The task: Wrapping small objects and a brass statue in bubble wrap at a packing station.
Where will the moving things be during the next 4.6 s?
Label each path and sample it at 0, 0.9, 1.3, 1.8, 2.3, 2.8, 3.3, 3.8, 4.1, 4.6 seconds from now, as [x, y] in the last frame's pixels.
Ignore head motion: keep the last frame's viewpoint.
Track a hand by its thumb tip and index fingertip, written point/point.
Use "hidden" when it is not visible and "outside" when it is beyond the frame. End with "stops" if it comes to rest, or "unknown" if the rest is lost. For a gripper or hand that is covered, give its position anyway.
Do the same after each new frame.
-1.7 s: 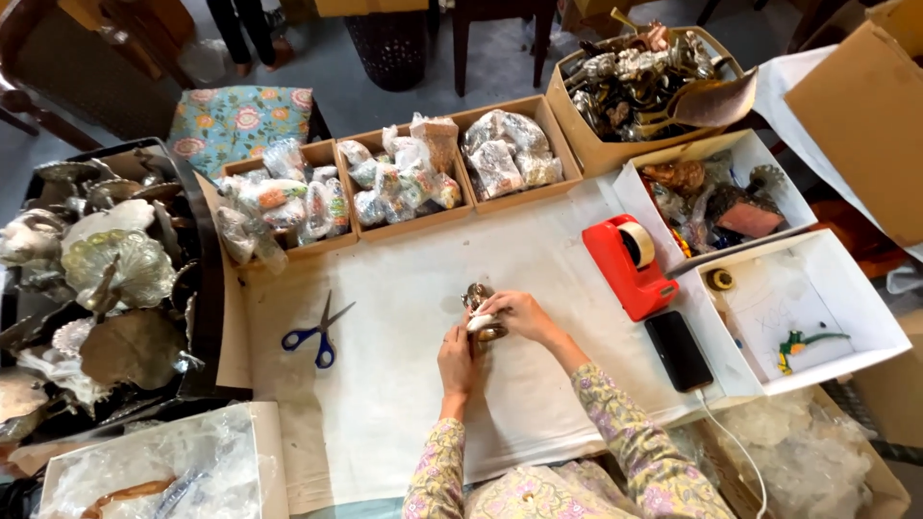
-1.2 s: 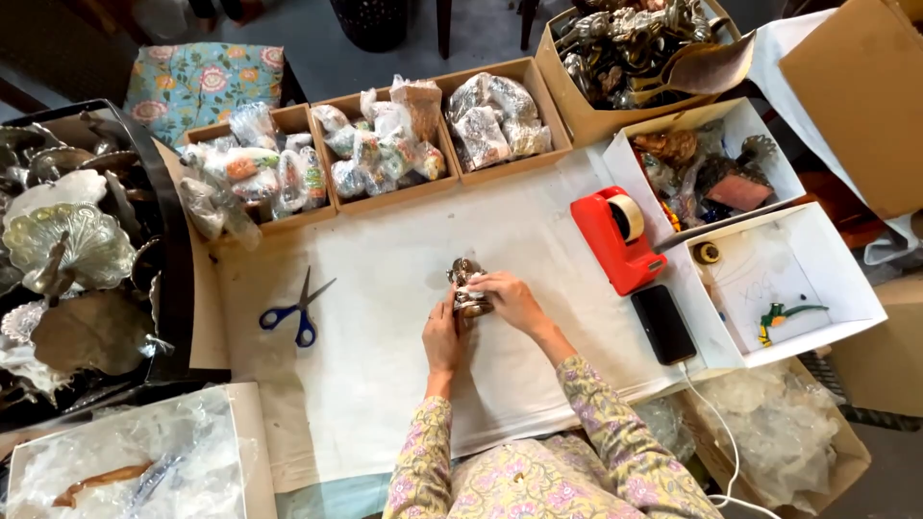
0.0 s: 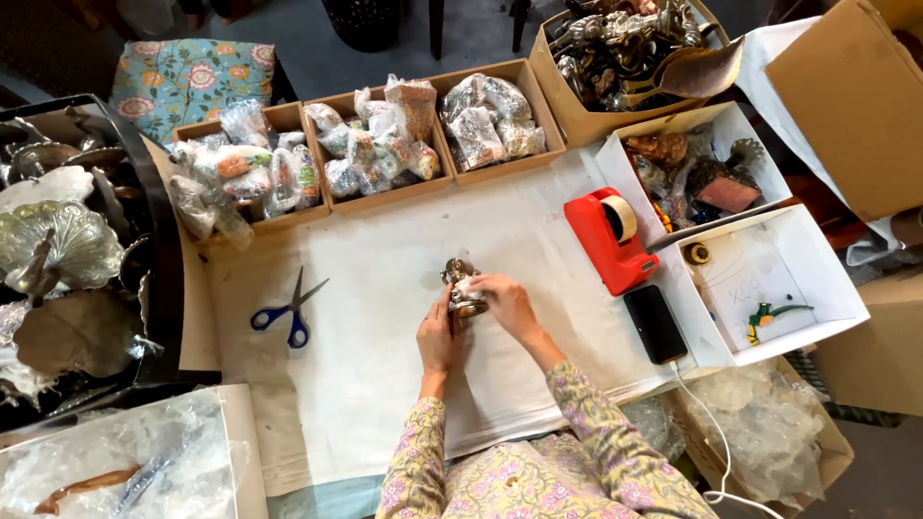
small brass statue: [463, 287] [456, 288] [462, 284] [464, 287] [451, 274] stops
small white cloth: [466, 288] [505, 304] [509, 300] [511, 300] [515, 302] [462, 271] [461, 283] [470, 282] [464, 269] [466, 291]
left hand: [455, 310]/[447, 283] [452, 322]/[431, 291] [460, 251]/[442, 248] [473, 265]/[457, 252] [455, 269]/[440, 251] [448, 270]/[439, 253] [447, 271]/[443, 256] stops
right hand: [484, 292]/[471, 286] [521, 315]/[510, 301] [524, 309]/[509, 294] [525, 310]/[510, 296] [525, 310]/[515, 299] [465, 279]/[456, 263] [467, 296]/[464, 291] [470, 299]/[467, 291] [460, 286]/[462, 269] [469, 310]/[464, 302]

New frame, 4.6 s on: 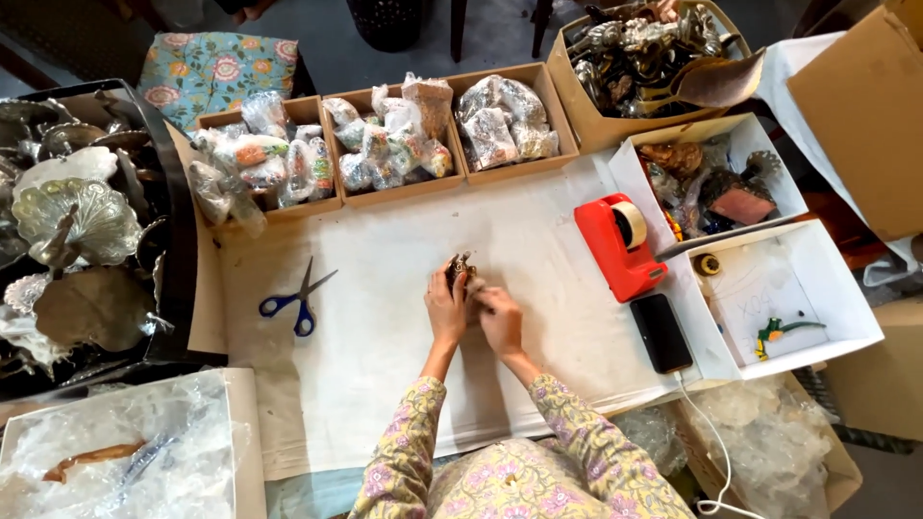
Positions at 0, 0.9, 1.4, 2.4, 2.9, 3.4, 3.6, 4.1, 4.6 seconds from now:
small white cloth: [475, 291] [488, 280] [483, 269] [480, 257] [484, 271] [486, 273] [489, 256] [491, 271] [488, 278]
right hand: [476, 310]/[472, 301] [488, 299]/[484, 287] [479, 291]/[480, 280] [497, 269]/[484, 256] [500, 287]/[489, 276] [500, 293]/[491, 281] [496, 267]/[491, 253] [501, 290]/[491, 276] [498, 296]/[490, 286]

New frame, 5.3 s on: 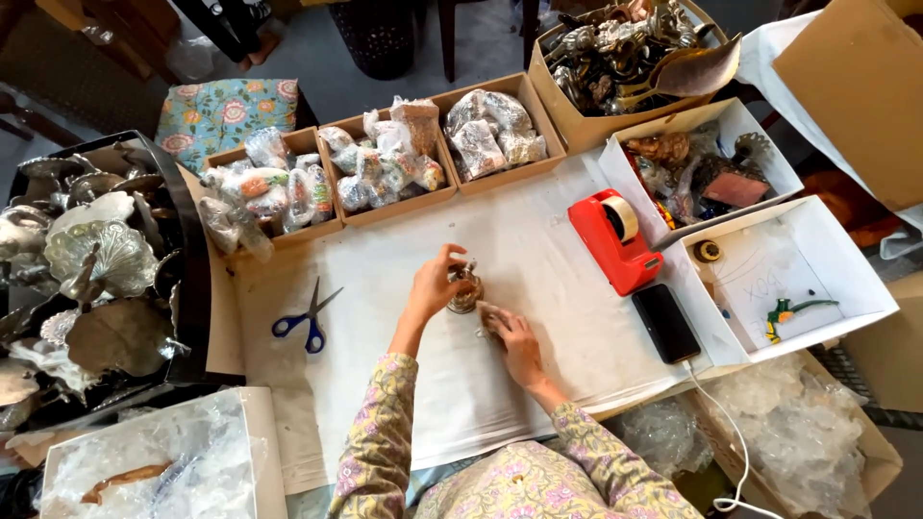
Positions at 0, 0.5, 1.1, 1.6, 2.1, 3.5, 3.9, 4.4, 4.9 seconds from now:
small white cloth: [487, 314] [482, 266] [472, 272] [474, 268] [476, 262] [509, 275] [482, 313] [477, 282] [479, 287]
left hand: [467, 279]/[459, 251] [470, 277]/[472, 257] [466, 278]/[470, 257] [465, 281]/[470, 256] [464, 283]/[466, 258] [477, 281]/[470, 258] [472, 287]/[453, 262] [471, 303]/[457, 277] [472, 306]/[456, 280]
right hand: [502, 335]/[494, 315] [484, 269]/[484, 254] [484, 277]/[477, 260] [485, 272]/[484, 260] [474, 263]/[479, 256] [504, 285]/[508, 271] [484, 328]/[477, 310] [484, 303]/[474, 279] [486, 300]/[477, 277]

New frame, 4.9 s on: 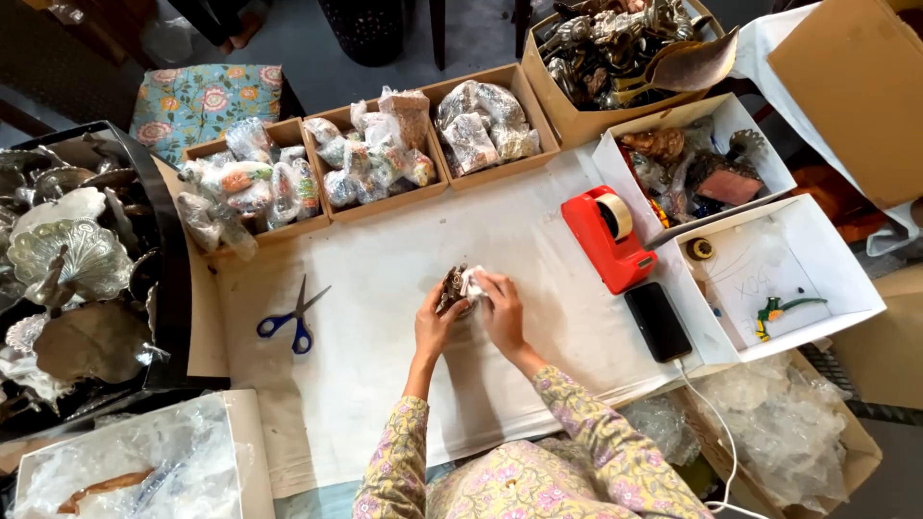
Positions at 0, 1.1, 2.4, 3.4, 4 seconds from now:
right hand: [480, 295]/[471, 273] [490, 305]/[476, 288] [484, 286]/[469, 282] [493, 289]/[476, 281] [493, 304]/[481, 292]

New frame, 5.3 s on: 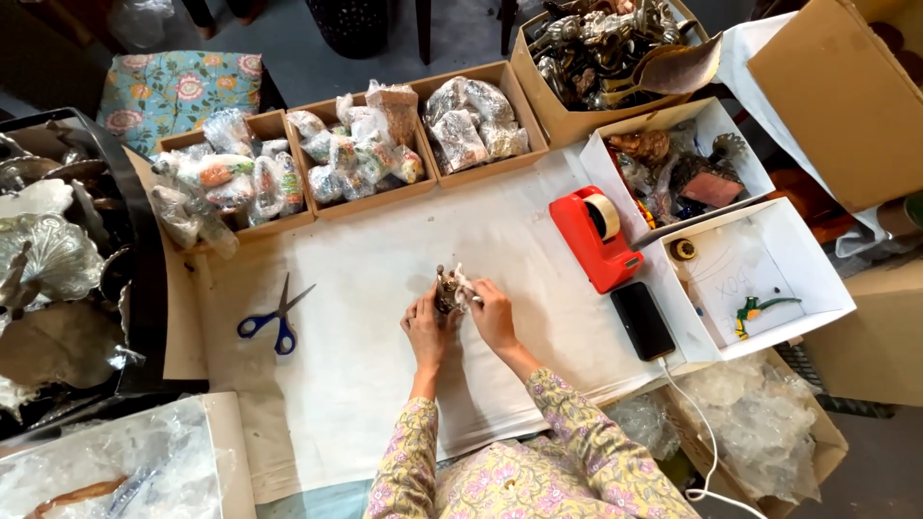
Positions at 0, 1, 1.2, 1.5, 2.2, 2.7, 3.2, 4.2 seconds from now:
small white cloth: [463, 285] [467, 286] [470, 275] [487, 293] [455, 311] [456, 305] [483, 266] [452, 309]
left hand: [460, 312]/[435, 282] [459, 314]/[436, 284] [457, 320]/[432, 285] [449, 281]/[448, 254] [460, 275]/[442, 261] [458, 288]/[446, 266] [417, 261]/[412, 268] [418, 300]/[420, 302]
right hand: [466, 296]/[466, 285] [464, 292]/[470, 286] [467, 282]/[471, 276] [490, 295]/[487, 287] [459, 323]/[446, 308] [458, 313]/[456, 298] [485, 273]/[486, 254] [467, 317]/[454, 302]

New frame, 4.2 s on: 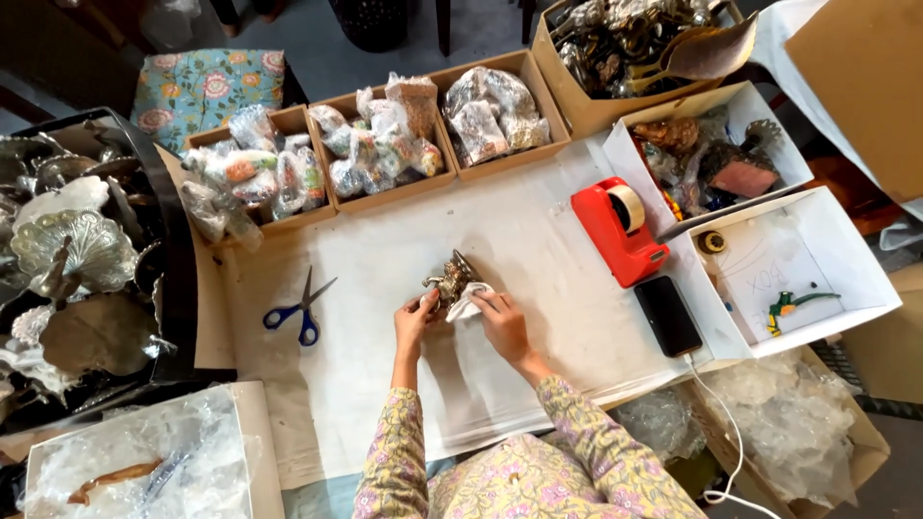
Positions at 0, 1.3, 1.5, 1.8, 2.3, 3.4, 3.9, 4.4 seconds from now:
small white cloth: [467, 301] [462, 261] [462, 264] [466, 271] [472, 282] [486, 272] [478, 285] [476, 282]
left hand: [434, 293]/[436, 295] [436, 294]/[436, 294] [436, 294]/[436, 293] [438, 296]/[437, 292] [442, 299]/[438, 293] [480, 285]/[472, 270] [477, 281]/[449, 249] [449, 316]/[467, 274]
right hand: [482, 309]/[469, 294] [455, 264]/[468, 266] [457, 271]/[465, 274] [456, 275]/[464, 279] [465, 280]/[468, 276] [480, 297]/[477, 286] [481, 305]/[476, 291] [480, 306]/[475, 291]

